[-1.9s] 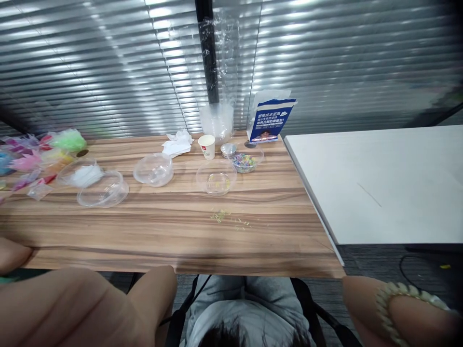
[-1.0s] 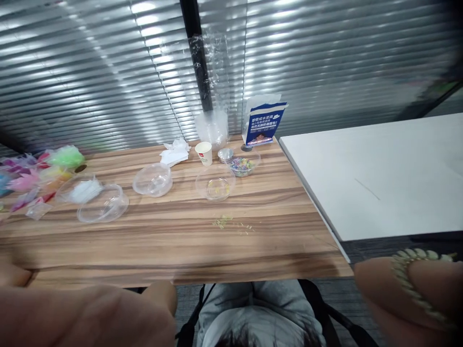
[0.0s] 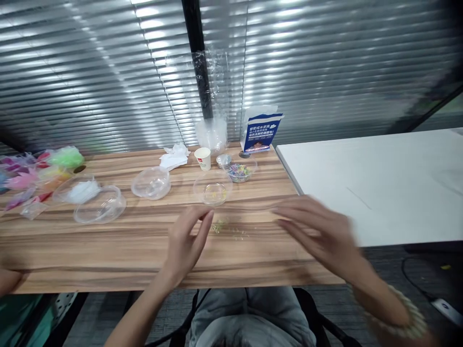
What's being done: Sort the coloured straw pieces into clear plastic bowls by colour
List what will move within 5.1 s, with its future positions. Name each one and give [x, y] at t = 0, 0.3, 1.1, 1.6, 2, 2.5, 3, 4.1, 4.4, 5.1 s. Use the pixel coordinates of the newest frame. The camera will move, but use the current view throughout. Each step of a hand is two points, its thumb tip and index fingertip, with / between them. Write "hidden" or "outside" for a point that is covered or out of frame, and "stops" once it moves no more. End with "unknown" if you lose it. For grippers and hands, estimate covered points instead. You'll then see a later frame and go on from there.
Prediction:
left hand: [212, 218]/[217, 216] [214, 217]/[216, 221] [213, 220]/[217, 223] [214, 224]/[223, 225] [219, 224]/[223, 226] [229, 211]/[234, 215] [247, 155]/[247, 158] [270, 241]/[269, 247] [244, 285]/[250, 293] [216, 253]/[221, 252]
right hand: [270, 222]/[259, 217] [241, 215]/[239, 219] [241, 215]/[238, 220] [240, 218]/[238, 223] unknown

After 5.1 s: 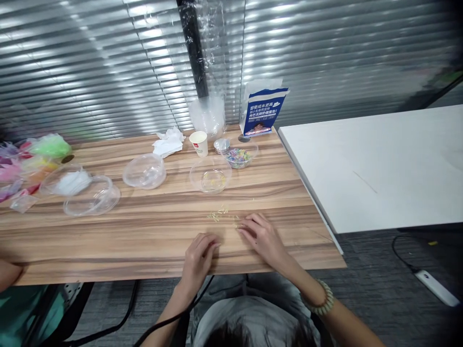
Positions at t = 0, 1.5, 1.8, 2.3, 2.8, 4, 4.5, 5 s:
light green straw pieces: [221, 216] [221, 216] [216, 216] [202, 241] [213, 239] stops
left hand: [215, 243]/[220, 241] [225, 243]/[232, 237] [208, 256]/[213, 250] [185, 268]/[190, 261] [181, 273]/[189, 259] unknown
right hand: [242, 228]/[239, 228] [248, 227]/[247, 208] [223, 220]/[225, 198] [219, 253]/[206, 231] [252, 272]/[236, 252] [248, 267]/[237, 247] stops

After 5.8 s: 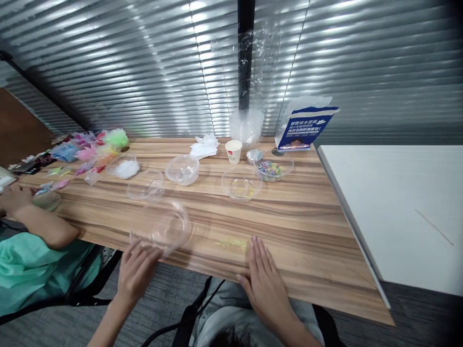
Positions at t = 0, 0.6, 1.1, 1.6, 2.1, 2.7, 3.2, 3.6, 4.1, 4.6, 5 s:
clear plastic bowl: [162, 227] [179, 309] [184, 290] [165, 308] [94, 221] [91, 189] stops
clear plastic bowl: [146, 186] [146, 186] [146, 186] [146, 186] [146, 186] [146, 186] [146, 186] [146, 186] [153, 189] [213, 193] [218, 172]
clear bowl with yellow straw pieces: [242, 184] [242, 184] [242, 184] [242, 184] [242, 184] [242, 184] [176, 215] [100, 206] [95, 202] stops
clear plastic bowl: [274, 168] [274, 168] [274, 168] [274, 168] [274, 168] [274, 168] [274, 168] [274, 168] [274, 168] [271, 168] [261, 173]
light green straw pieces: [234, 243] [204, 234] [192, 271] [174, 322] [109, 221] [101, 185] stops
mixed coloured straw pieces: [270, 171] [270, 171] [270, 171] [270, 171] [270, 171] [270, 171] [270, 171] [270, 171] [270, 171] [268, 169] [260, 176]
left hand: [151, 248]/[148, 250] outside [173, 324]/[180, 330] outside [94, 233]/[94, 233] [204, 209]/[204, 193] [171, 239]/[176, 235] [116, 214]/[111, 203] [170, 190]/[167, 193] [225, 209]/[222, 209] [230, 185]/[228, 173]
right hand: [238, 272]/[248, 243] [200, 243]/[208, 218] [172, 273]/[168, 258] [165, 266]/[150, 270] [243, 213]/[227, 212] [247, 209]/[243, 201] [245, 239]/[237, 232] [255, 241]/[246, 235] [286, 235]/[276, 228] [280, 167]/[281, 165] [282, 180]/[280, 166]

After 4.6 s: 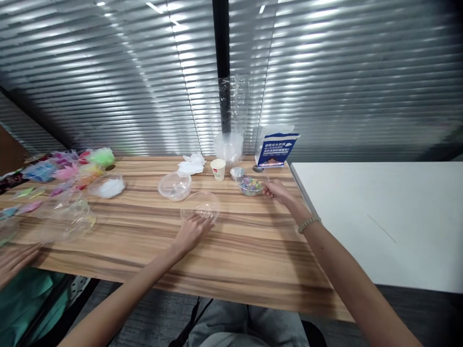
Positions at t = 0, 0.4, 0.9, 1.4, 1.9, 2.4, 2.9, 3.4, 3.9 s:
clear plastic bowl: [200, 209] [205, 189] stops
clear plastic bowl: [253, 184] [244, 188] [243, 198] [267, 183] [266, 175] stops
mixed coloured straw pieces: [251, 185] [243, 191] [242, 216] [243, 213] [241, 215] stops
left hand: [212, 224]/[209, 224] [216, 201]/[214, 189] [219, 207]/[221, 196] [232, 216]/[236, 203] [240, 236]/[243, 215] [232, 232]/[238, 214] [226, 225]/[234, 210] [227, 227]/[236, 213] [229, 226]/[236, 216]
right hand: [260, 183]/[261, 181] [262, 194]/[260, 182] [261, 205]/[257, 192] [275, 188]/[288, 182] [249, 221]/[242, 209] [252, 227]/[243, 213] [254, 222]/[248, 208] [254, 221]/[249, 209] [253, 225]/[247, 215]

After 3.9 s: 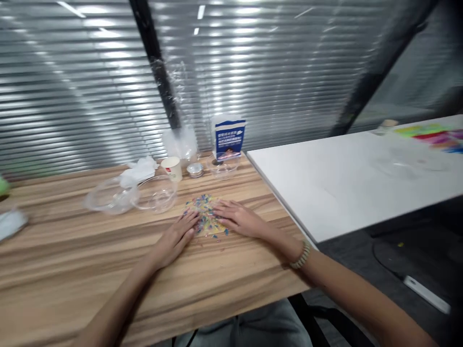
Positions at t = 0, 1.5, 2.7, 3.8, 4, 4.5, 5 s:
left hand: [193, 233]/[201, 218] [190, 225]/[195, 223] [177, 218]/[184, 209] [203, 233]/[209, 223] [204, 234]/[209, 228] [209, 234]/[212, 238] [209, 237]/[213, 240]
right hand: [220, 223]/[212, 214] [223, 221]/[213, 223] [227, 232]/[228, 236] [222, 224]/[218, 228] [221, 231]/[217, 235] [217, 236]/[212, 237] [217, 242]/[210, 243]

